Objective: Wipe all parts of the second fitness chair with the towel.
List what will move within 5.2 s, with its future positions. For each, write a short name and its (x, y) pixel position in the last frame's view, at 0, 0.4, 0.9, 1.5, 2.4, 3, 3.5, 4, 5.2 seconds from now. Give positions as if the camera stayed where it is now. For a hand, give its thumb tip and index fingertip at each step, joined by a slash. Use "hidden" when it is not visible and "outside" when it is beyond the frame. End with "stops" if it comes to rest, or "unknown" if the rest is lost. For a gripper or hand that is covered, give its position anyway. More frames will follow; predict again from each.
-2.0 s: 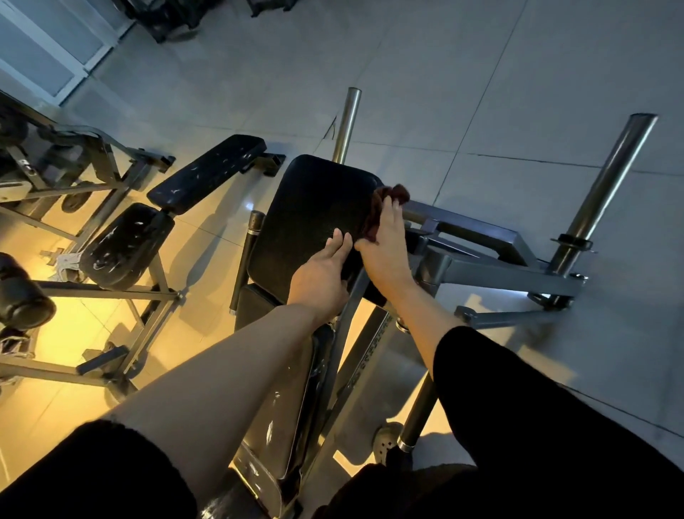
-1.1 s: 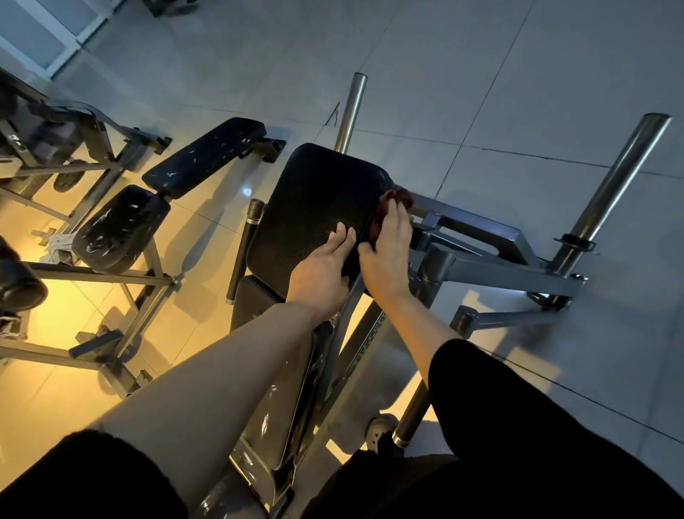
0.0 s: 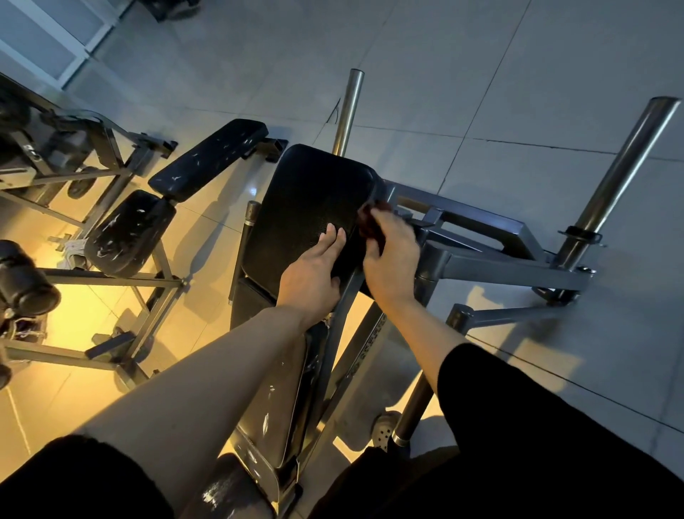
dark red-brown towel: (370, 219) (381, 169) (385, 214) (305, 283) (334, 357) (337, 399) (344, 292) (325, 358) (322, 360)
left hand: (336, 273)/(342, 223) (336, 269)/(342, 221) (319, 298)/(311, 256) (313, 362)/(290, 323) (308, 411)/(299, 362) (311, 443)/(295, 401) (310, 333)/(308, 294) (308, 400)/(290, 367) (296, 401)/(295, 382)
right hand: (375, 236)/(380, 203) (386, 192)/(383, 157) (378, 231)/(383, 200) (327, 320)/(302, 292) (344, 366)/(334, 333) (338, 412)/(338, 377) (340, 312)/(344, 283) (335, 375)/(326, 342) (329, 370)/(324, 353)

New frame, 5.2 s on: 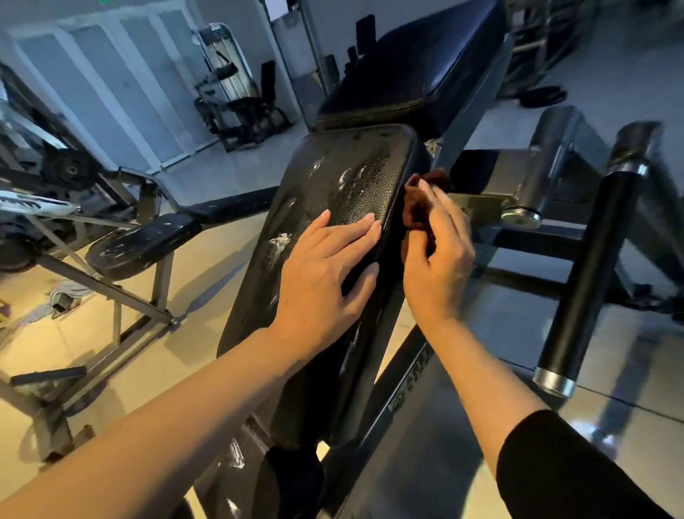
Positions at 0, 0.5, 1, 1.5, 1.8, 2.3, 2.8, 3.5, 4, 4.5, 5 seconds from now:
dark red-brown towel: (420, 203) (415, 211) (412, 204) (426, 185) (425, 173) (410, 222) (427, 169) (419, 196) (413, 229) (390, 282) (382, 295)
left hand: (374, 260)/(378, 223) (369, 270)/(379, 226) (376, 271)/(378, 216) (399, 287)/(371, 224) (398, 286)/(375, 224) (390, 288)/(376, 227) (391, 308)/(376, 244) (395, 313)/(373, 254) (393, 315)/(371, 258) (370, 342)/(348, 287) (371, 372)/(346, 316)
right hand: (428, 226)/(427, 187) (416, 240)/(410, 199) (418, 230)/(409, 192) (424, 200)/(420, 159) (423, 193)/(421, 151) (416, 236)/(402, 205) (425, 186)/(423, 142) (425, 217)/(423, 169) (427, 239)/(412, 201) (405, 297)/(380, 258) (398, 315)/(376, 267)

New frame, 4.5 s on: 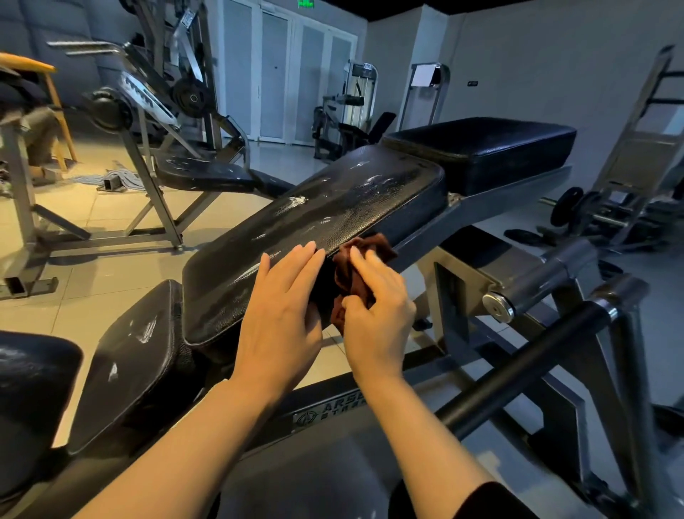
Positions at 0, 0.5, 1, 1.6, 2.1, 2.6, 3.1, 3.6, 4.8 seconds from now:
dark red-brown towel: (355, 270) (342, 274) (420, 209) (385, 213) (342, 255) (324, 278) (313, 293) (291, 293) (271, 299)
left hand: (310, 305)/(321, 248) (293, 326)/(304, 266) (339, 305)/(343, 247) (307, 316)/(309, 255) (235, 340)/(234, 280) (222, 367)/(223, 302) (232, 358)/(227, 301) (232, 357)/(229, 304) (230, 366)/(225, 297)
right hand: (359, 290)/(359, 246) (344, 299)/(351, 249) (420, 234)/(421, 195) (384, 246)/(380, 202) (333, 288)/(342, 239) (312, 306)/(329, 263) (326, 301)/(320, 278) (294, 314)/(292, 290) (275, 324)/(272, 301)

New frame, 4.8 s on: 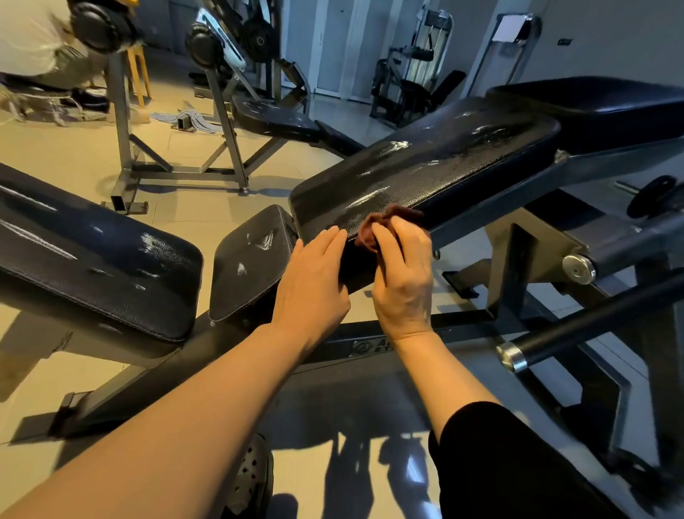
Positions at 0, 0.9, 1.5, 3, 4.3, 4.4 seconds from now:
dark red-brown towel: (383, 225) (404, 228) (386, 242) (380, 236) (361, 231) (355, 242)
right hand: (386, 245)/(382, 227) (408, 255)/(418, 213) (383, 273)/(395, 226) (366, 260)/(379, 232) (366, 254)/(370, 224) (360, 268)/(355, 238)

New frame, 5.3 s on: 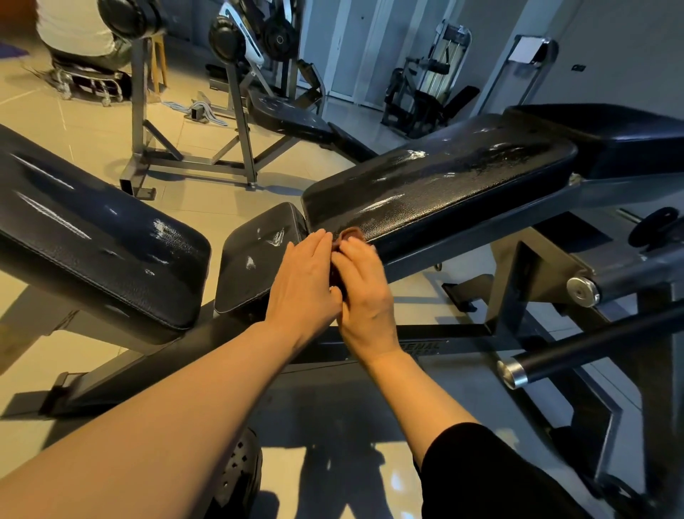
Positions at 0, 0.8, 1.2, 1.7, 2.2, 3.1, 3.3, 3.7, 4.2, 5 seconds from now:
dark red-brown towel: (348, 238) (361, 268) (369, 235) (348, 237) (326, 278) (258, 345) (275, 297) (297, 295) (277, 299) (268, 308)
left hand: (339, 281)/(336, 228) (335, 302)/(337, 238) (329, 297)/(331, 235) (322, 288)/(331, 241) (271, 299)/(276, 251) (215, 339)/(250, 287) (215, 341)/(251, 286) (212, 344)/(249, 289) (215, 345)/(249, 289) (215, 338)/(249, 288)
right hand: (336, 277)/(334, 248) (358, 289)/(371, 251) (367, 257)/(371, 232) (366, 292)/(352, 246) (326, 297)/(329, 262) (267, 351)/(256, 338) (272, 308)/(275, 297) (294, 312)/(301, 294) (270, 316)/(274, 297) (265, 318)/(269, 300)

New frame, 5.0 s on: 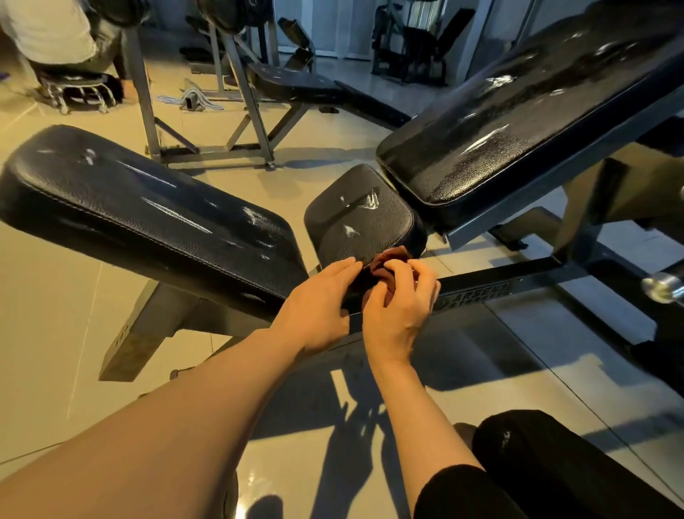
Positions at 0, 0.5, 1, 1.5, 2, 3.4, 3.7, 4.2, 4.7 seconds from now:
dark red-brown towel: (388, 270) (398, 249) (390, 267) (391, 251) (377, 280) (362, 291) (366, 297) (398, 278) (403, 242)
left hand: (347, 307)/(365, 253) (337, 308)/(348, 255) (339, 310)/(350, 254) (345, 311)/(351, 253) (341, 312)/(351, 253) (324, 317)/(348, 257) (324, 315)/(349, 257) (331, 306)/(351, 253) (334, 308)/(355, 254)
right hand: (386, 280)/(387, 261) (385, 278)/(386, 244) (393, 275)/(393, 256) (390, 283)/(391, 249) (383, 295)/(377, 278) (366, 284)/(368, 275) (372, 285)/(373, 276) (400, 276)/(410, 259) (390, 270)/(394, 235)

